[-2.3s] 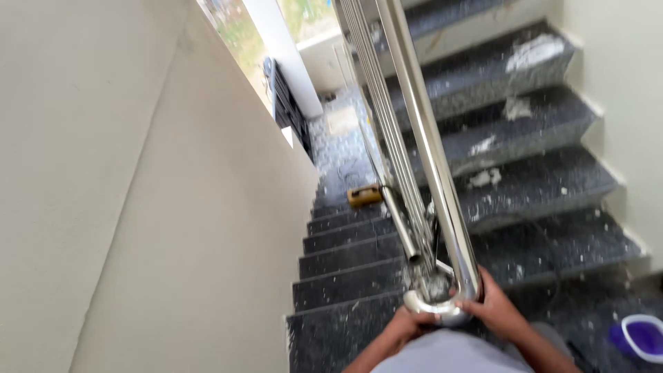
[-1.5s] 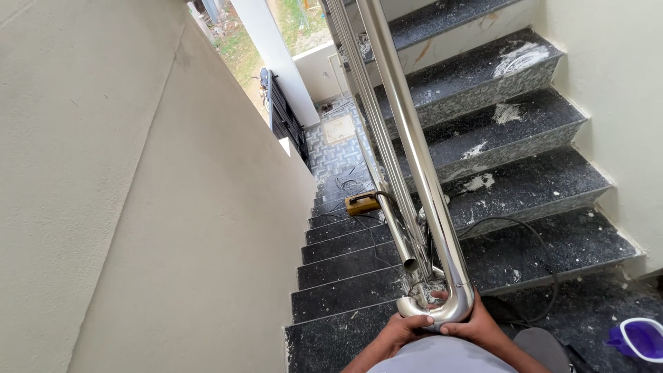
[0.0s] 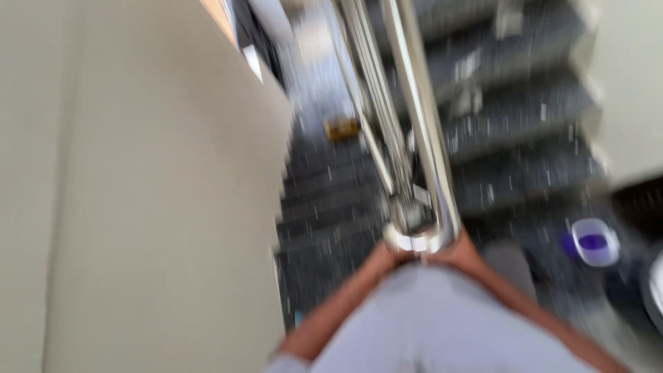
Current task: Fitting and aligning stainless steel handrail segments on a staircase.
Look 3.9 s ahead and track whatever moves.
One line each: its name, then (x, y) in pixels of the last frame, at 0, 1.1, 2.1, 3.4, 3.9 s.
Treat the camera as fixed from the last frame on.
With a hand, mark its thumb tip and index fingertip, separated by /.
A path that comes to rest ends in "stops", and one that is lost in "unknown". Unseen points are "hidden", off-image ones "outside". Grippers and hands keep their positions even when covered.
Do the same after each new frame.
steel elbow fitting: (399, 239) (392, 225) stops
long steel handrail with curved end: (425, 124) (440, 193) stops
left hand: (421, 252)/(417, 231) (409, 233)/(402, 222) (408, 230)/(404, 224) (411, 234)/(407, 226) (412, 234)/(410, 228)
right hand: (425, 258)/(442, 214) (424, 222)/(437, 189) stops

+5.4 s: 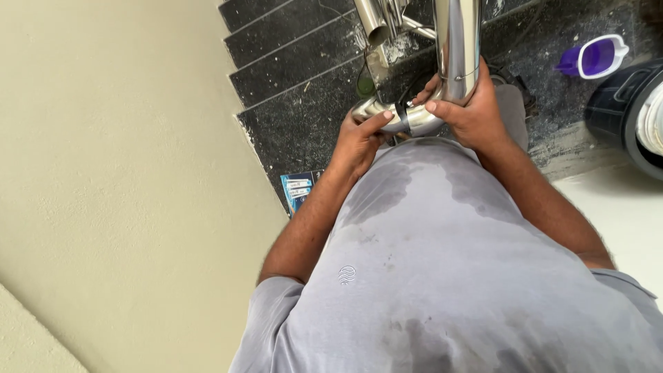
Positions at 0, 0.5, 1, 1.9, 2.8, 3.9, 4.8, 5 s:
steel elbow fitting: (377, 114) (382, 117) (381, 116) (447, 112) (450, 117) (445, 121) stops
left hand: (385, 112)/(378, 100) (404, 130)/(392, 107) (412, 136)/(390, 105) (439, 142)/(433, 84) (444, 155)/(432, 107) (439, 156)/(434, 112) (438, 153)/(431, 107) (438, 152)/(431, 106)
right hand: (429, 102)/(450, 57) (429, 103)/(449, 56) (426, 104)/(448, 53) (478, 85)/(464, 53) (461, 130)/(488, 49) (471, 129)/(480, 54) (467, 122)/(475, 53) (466, 122)/(473, 53)

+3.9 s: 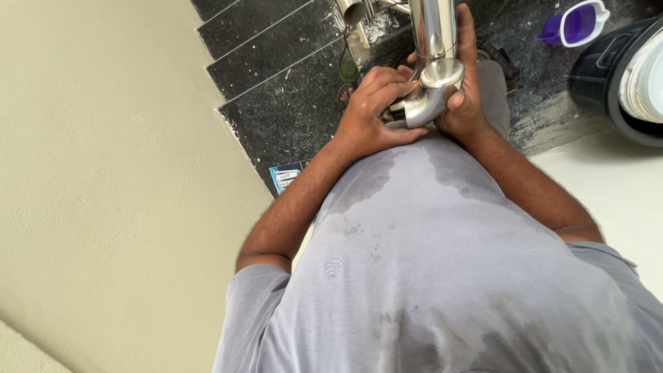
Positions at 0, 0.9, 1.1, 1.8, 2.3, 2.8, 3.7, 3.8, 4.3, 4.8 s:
steel elbow fitting: (430, 94) (430, 91) (429, 90) (395, 73) (349, 101) (371, 108) (354, 97) (359, 100) (364, 107) (356, 98)
long steel handrail with curved end: (434, 31) (434, 33) (433, 32) (436, 39) (438, 42) (438, 44) (439, 35) (436, 36) (430, 36) (424, 40)
left hand: (426, 133)/(418, 86) (424, 129)/(414, 80) (425, 129)/(414, 80) (397, 117)/(388, 74) (340, 109)/(338, 76) (375, 114)/(369, 86) (366, 120)/(341, 79) (362, 127)/(350, 86) (363, 117)/(358, 95) (362, 108)/(346, 73)
right hand: (456, 102)/(465, 17) (453, 95)/(459, 16) (451, 95)/(457, 16) (461, 46)/(451, 16) (465, 41)/outside (465, 38)/outside (431, 55)/(436, 13) (429, 54)/(434, 4) (423, 54)/(430, 0) (419, 53)/(424, 1)

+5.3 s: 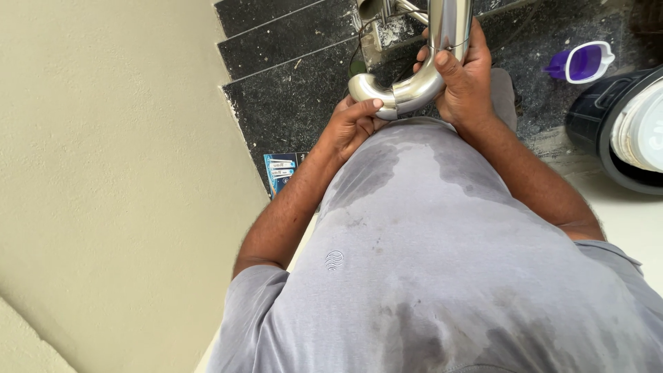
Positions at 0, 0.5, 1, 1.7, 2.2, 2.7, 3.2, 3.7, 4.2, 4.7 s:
steel elbow fitting: (371, 94) (375, 76) (406, 105) (421, 91) (428, 89) (276, 60) (314, 97) (383, 103) (397, 42) (387, 26)
long steel handrail with curved end: (448, 46) (445, 41) (444, 36) (439, 30) (436, 46) (440, 83) (447, 71) outside outside outside
left hand: (379, 102)/(379, 87) (388, 90)/(370, 48) (411, 138)/(399, 80) (430, 124)/(407, 79) (439, 124)/(414, 76) (294, 75)/(281, 67) (329, 113)/(326, 96) (387, 134)/(401, 54) (373, 91)/(416, 32) (367, 71)/(409, 14)
right hand: (440, 59)/(446, 14) (450, 54)/(448, 11) (453, 53)/(445, 18) (473, 70)/(469, 4) (467, 62)/(440, 28) (471, 73)/(457, 50) (470, 73)/(464, 29) (436, 86)/(447, 37) (440, 115)/(434, 71) (418, 137)/(421, 85)

